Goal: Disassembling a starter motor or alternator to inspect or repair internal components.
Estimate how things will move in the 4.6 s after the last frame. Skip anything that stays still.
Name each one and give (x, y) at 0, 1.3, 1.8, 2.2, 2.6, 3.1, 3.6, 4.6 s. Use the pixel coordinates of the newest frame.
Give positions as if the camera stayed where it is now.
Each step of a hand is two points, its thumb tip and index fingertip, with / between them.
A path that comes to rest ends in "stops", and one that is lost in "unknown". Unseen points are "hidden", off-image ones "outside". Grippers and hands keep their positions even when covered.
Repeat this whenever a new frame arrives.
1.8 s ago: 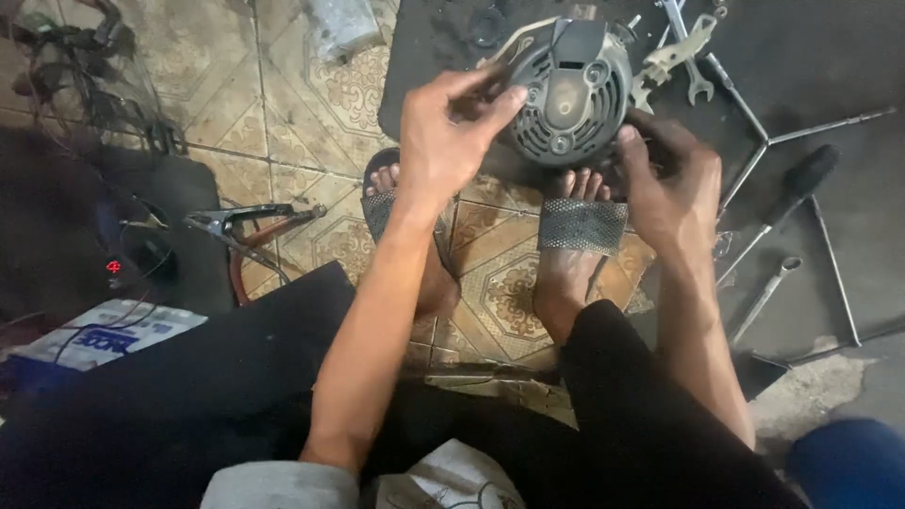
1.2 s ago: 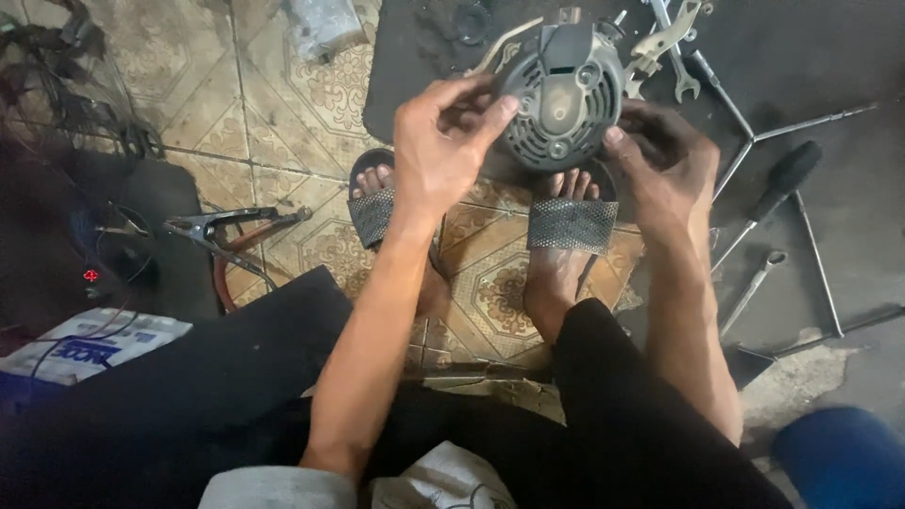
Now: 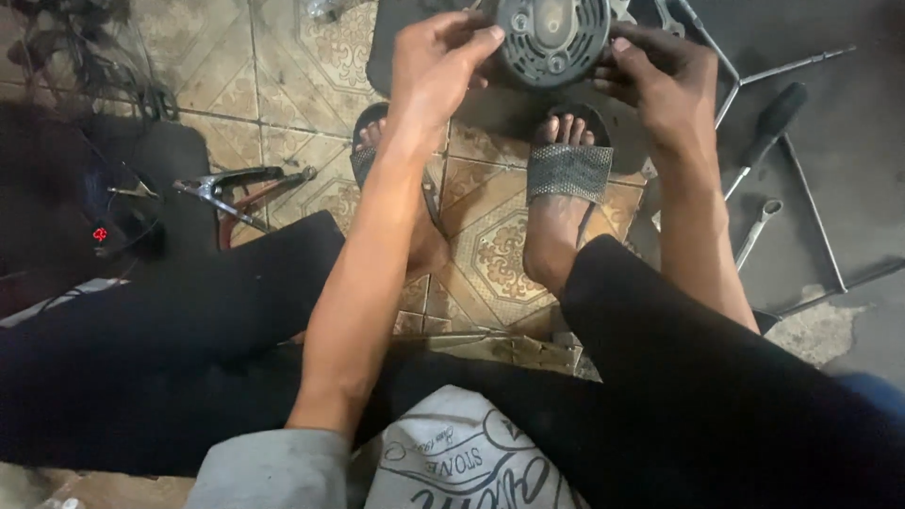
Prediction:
silver alternator body with brackets: (559, 35) (559, 17) (555, 36) (544, 19) (540, 25) (540, 30) (501, 34) (477, 39)
dark vented alternator rear cover: (552, 28) (539, 18) (538, 23) (525, 6) (529, 10) (521, 19) (441, 40) (419, 61)
left hand: (494, 39)/(493, 20) (584, 91)/outside (540, 90)/outside (540, 65)/outside (539, 76)/outside (519, 89)/outside (464, 116)/outside (448, 135)/outside
right hand: (623, 48)/(610, 31) (661, 93)/(659, 72) (589, 102)/(585, 69) (566, 107)/(567, 66) (569, 120)/(563, 80) (533, 139)/(536, 103) (488, 144)/(494, 116) (466, 147)/(474, 121)

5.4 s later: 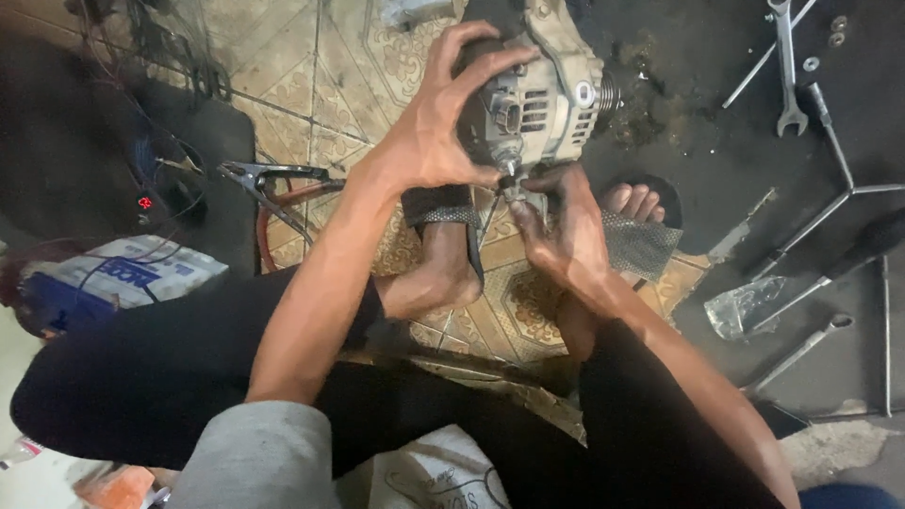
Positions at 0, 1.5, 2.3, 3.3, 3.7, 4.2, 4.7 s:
silver alternator body with brackets: (549, 102) (642, 112) (644, 110) (637, 114) (636, 120) (645, 133) (649, 148)
dark vented alternator rear cover: (478, 113) (627, 62) (605, 58) (609, 61) (612, 72) (637, 122) (637, 142)
left hand: (494, 180)/(525, 56) (628, 116)/(638, 15) (588, 111)/(561, 56) (566, 128)/(577, 51) (573, 136)/(602, 27) (605, 181)/(684, 40) (600, 202)/(685, 74)
right hand: (518, 209)/(534, 187) (684, 155)/(689, 139) (685, 157)/(711, 124) (655, 178)/(671, 154) (643, 197)/(658, 170) (645, 230)/(655, 209) (711, 180)/(689, 153)

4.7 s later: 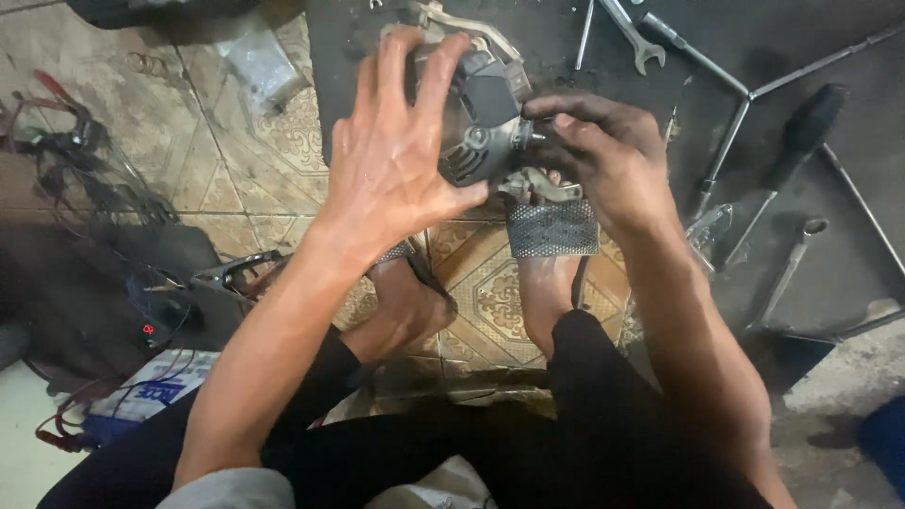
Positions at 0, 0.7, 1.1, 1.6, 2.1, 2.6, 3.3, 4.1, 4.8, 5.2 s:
silver alternator body with brackets: (488, 120) (477, 114) (472, 108) (478, 91) (483, 84) (478, 80) (476, 95) (478, 100) (488, 107) (490, 109)
dark vented alternator rear cover: (470, 120) (467, 118) (465, 113) (471, 101) (474, 99) (468, 97) (470, 121) (471, 121) (484, 128) (488, 126)
left hand: (474, 186)/(467, 41) (505, 174)/(461, 32) (498, 167)/(475, 45) (521, 151)/(466, 39) (527, 152)/(476, 35) (514, 155)/(477, 40) (497, 168)/(475, 43) (417, 160)/(471, 36) (433, 134)/(490, 43) (433, 112)/(497, 34)
right hand: (565, 128)/(536, 109) (537, 148)/(529, 110) (538, 152)/(527, 113) (542, 157)/(534, 123) (542, 158)/(534, 120) (542, 157)/(537, 121) (532, 162)/(526, 127) (524, 158)/(535, 116) (530, 164)/(538, 119) (532, 167)/(540, 124)

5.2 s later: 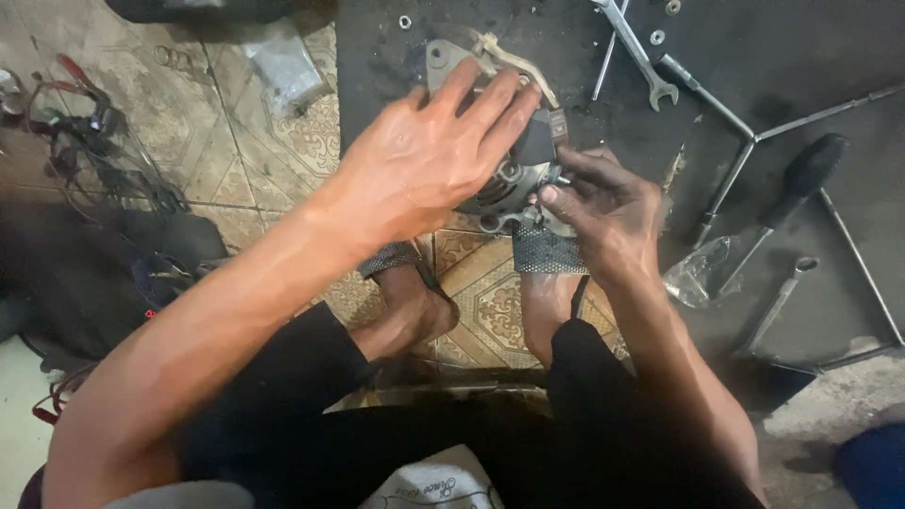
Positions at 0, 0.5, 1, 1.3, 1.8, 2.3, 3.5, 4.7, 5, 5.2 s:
silver alternator body with brackets: (512, 139) (515, 126) (518, 121) (520, 123) (514, 119) (517, 118) (507, 140) (507, 135) (512, 137) (511, 147)
dark vented alternator rear cover: (509, 156) (517, 147) (520, 149) (522, 153) (521, 150) (506, 137) (486, 152) (497, 150) (504, 152) (503, 163)
left hand: (456, 139)/(526, 72) (492, 189)/(517, 72) (482, 186)/(516, 79) (477, 176)/(517, 91) (469, 162)/(516, 91) (493, 197)/(506, 64) (472, 229)/(481, 71) (510, 184)/(463, 79) (476, 123)/(469, 93) (472, 134)/(468, 104)
right hand: (549, 197)/(559, 153) (538, 196)/(556, 162) (533, 192)/(557, 167) (529, 200)/(555, 172) (520, 210)/(552, 171) (527, 197)/(557, 152) (550, 193)/(579, 125) (548, 193)/(581, 145) (539, 187)/(589, 129) (540, 190)/(582, 135)

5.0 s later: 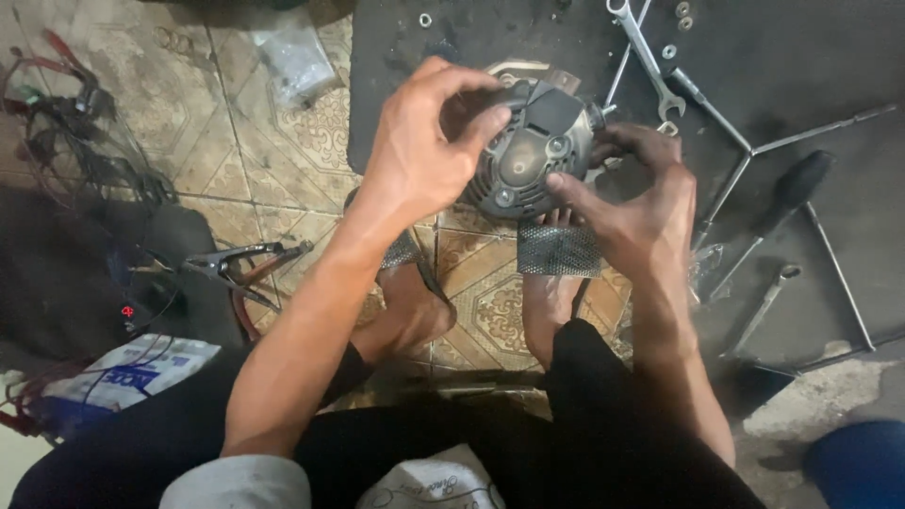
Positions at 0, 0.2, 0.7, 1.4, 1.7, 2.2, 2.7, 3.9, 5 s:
silver alternator body with brackets: (532, 139) (532, 148) (514, 123) (512, 118) (510, 113) (510, 110) (512, 112) (525, 82) (534, 103)
dark vented alternator rear cover: (523, 153) (523, 162) (515, 164) (512, 156) (509, 153) (511, 151) (508, 151) (507, 115) (521, 115)
left hand: (501, 122)/(496, 94) (497, 133)/(496, 104) (495, 186)/(488, 126) (493, 165)/(503, 111) (489, 158)/(497, 99) (513, 131)/(502, 100) (506, 141)/(506, 106) (499, 114)/(487, 57) (515, 180)/(522, 32)
right hand: (553, 188)/(602, 136) (556, 191)/(597, 141) (554, 197)/(580, 136) (554, 189)/(579, 136) (554, 195)/(584, 131) (544, 192)/(575, 140) (544, 193)/(574, 141) (528, 153)/(583, 87) (568, 145)/(579, 106)

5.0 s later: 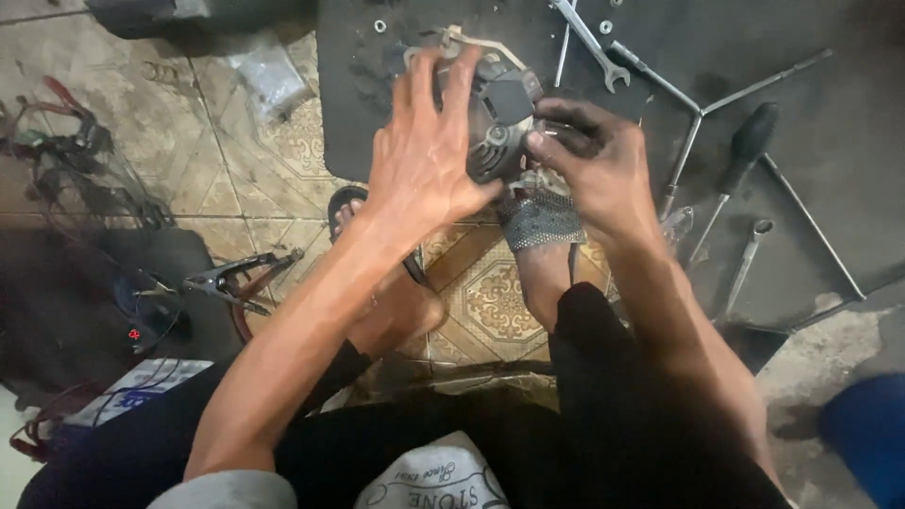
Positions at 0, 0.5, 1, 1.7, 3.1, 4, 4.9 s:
silver alternator body with brackets: (495, 113) (493, 113) (523, 157) (491, 121) (494, 142) stops
dark vented alternator rear cover: (484, 124) (486, 124) (491, 91) (409, 109) (441, 122) (444, 123) (335, 73)
small black terminal insulator: hidden hidden hidden (546, 136) (521, 99) (512, 124) outside
left hand: (487, 188)/(474, 47) (492, 179)/(474, 50) (529, 134)/outside (434, 167)/(430, 24) (449, 222)/(433, 28) (467, 224)/(425, 19) (391, 126)/(279, 3)
right hand: (531, 146)/(537, 109) (534, 157)/(535, 120) (534, 161)/(542, 132) (565, 138)/(563, 111) (539, 135)/(570, 51) (520, 151)/(532, 92) outside

